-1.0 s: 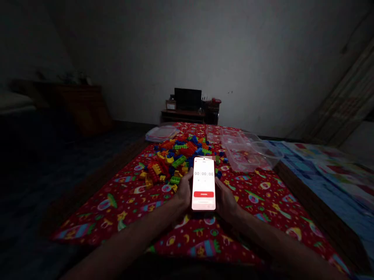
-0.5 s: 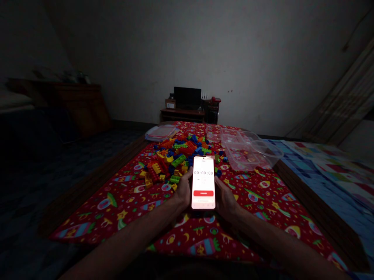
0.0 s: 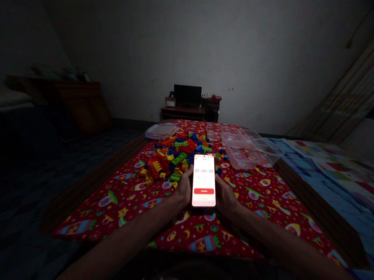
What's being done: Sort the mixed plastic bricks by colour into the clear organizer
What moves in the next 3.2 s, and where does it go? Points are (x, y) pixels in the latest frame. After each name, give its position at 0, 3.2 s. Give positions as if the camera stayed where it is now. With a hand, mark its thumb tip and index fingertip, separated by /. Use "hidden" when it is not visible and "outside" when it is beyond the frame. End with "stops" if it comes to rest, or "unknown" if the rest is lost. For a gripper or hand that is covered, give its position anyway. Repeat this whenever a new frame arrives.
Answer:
left hand: (195, 165)/(206, 170) (153, 154)/(150, 148)
right hand: (211, 174)/(202, 174) (228, 161)/(223, 153)

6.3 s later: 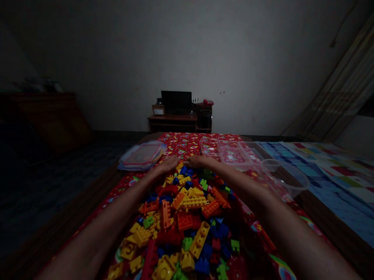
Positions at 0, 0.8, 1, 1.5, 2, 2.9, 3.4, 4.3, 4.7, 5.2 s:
pile of mixed plastic bricks: (182, 218) (181, 220) (181, 229) (194, 222) (198, 224) (187, 210) (185, 210) (194, 214) stops
small red brick: hidden hidden hidden hidden hidden hidden hidden (200, 193) (204, 186) (210, 180)
left hand: (178, 162)/(182, 162) (165, 183)/(170, 170) (167, 180)/(173, 169) (154, 278)/(155, 221) (180, 225)/(182, 185) (187, 214)/(201, 203) (182, 265)/(200, 251) (185, 176)/(191, 173) (190, 182)/(196, 177) (195, 186)/(202, 182)
right hand: (183, 165)/(186, 166) (199, 200)/(193, 185) (208, 201)/(200, 186) (287, 264)/(268, 238) (247, 232)/(233, 218) (194, 229)/(188, 212) (207, 230)/(193, 217) (207, 194)/(197, 189) (208, 184)/(206, 184) (213, 170)/(219, 181)

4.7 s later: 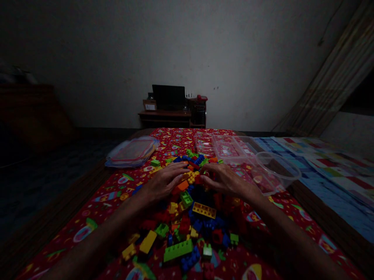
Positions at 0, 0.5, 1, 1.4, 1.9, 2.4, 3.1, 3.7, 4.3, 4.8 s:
small red brick: (199, 180) (206, 173) (227, 178) (245, 182) stops
left hand: (184, 176)/(191, 172) (190, 180)/(197, 176) (187, 179)/(195, 179) stops
right hand: (204, 178)/(200, 177) (208, 163)/(214, 174) (237, 159)/(238, 164) (202, 180)/(196, 178) (238, 158)/(240, 165) (211, 179)/(208, 180) (217, 171)/(213, 173) (229, 170)/(227, 173) (227, 165)/(232, 171) (234, 159)/(233, 161)

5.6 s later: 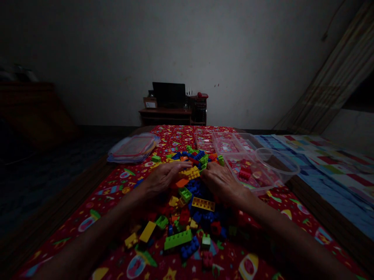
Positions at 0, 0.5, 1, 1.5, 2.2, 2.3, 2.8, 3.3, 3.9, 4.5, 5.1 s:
long red brick: hidden hidden (164, 160) (164, 161) (221, 145) (227, 145) hidden hidden hidden hidden hidden
left hand: (182, 166)/(192, 168) (164, 169)/(167, 165) (165, 165)/(164, 162) (165, 155)/(166, 151) (171, 157)/(176, 156) (171, 158)/(176, 157) (171, 163)/(177, 162) (181, 172)/(187, 168) (181, 171)/(186, 169) (180, 171)/(186, 169) (158, 191)/(161, 189)
right hand: (205, 179)/(205, 182) (235, 156)/(234, 158) (223, 156)/(223, 161) (193, 165)/(190, 164) (227, 145)/(226, 146) (231, 145)/(230, 147) (236, 147)/(239, 151) unknown

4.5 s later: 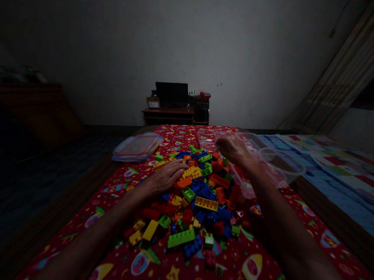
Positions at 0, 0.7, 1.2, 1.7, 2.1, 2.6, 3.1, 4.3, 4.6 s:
chunky red brick: hidden hidden hidden hidden hidden hidden hidden (231, 203) (245, 164)
left hand: (183, 170)/(188, 169) (161, 190)/(164, 187) (160, 181)/(159, 182) (170, 171)/(174, 170) (170, 167)/(173, 169) (166, 165)/(171, 167) (179, 168)/(184, 164) (192, 187)/(194, 184) (184, 177)/(188, 177)
right hand: (221, 147)/(219, 151) (198, 166)/(197, 167) (231, 145)/(229, 149) (233, 144)/(232, 148) (198, 151)/(197, 150) (200, 150)/(203, 152) (243, 157)/(241, 157) (238, 190)/(232, 186) (248, 165)/(244, 163)

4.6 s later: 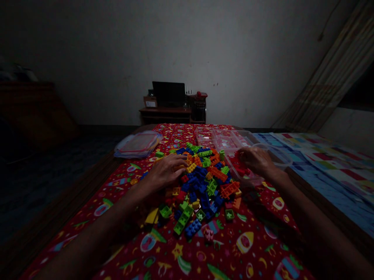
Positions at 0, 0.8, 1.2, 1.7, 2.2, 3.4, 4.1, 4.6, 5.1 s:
small red brick: hidden hidden hidden hidden hidden hidden (193, 161) (237, 150) hidden
left hand: (185, 169)/(187, 169) (176, 160)/(178, 161) (179, 180)/(179, 184) (180, 199)/(180, 197) (180, 194)/(183, 192) (190, 166)/(192, 155) (191, 165)/(191, 157) (178, 166)/(180, 162) (166, 192)/(166, 191)
right hand: (241, 158)/(238, 157) (188, 182)/(182, 179) (223, 150)/(221, 146) (226, 157)/(227, 161) (211, 164)/(212, 166) unknown

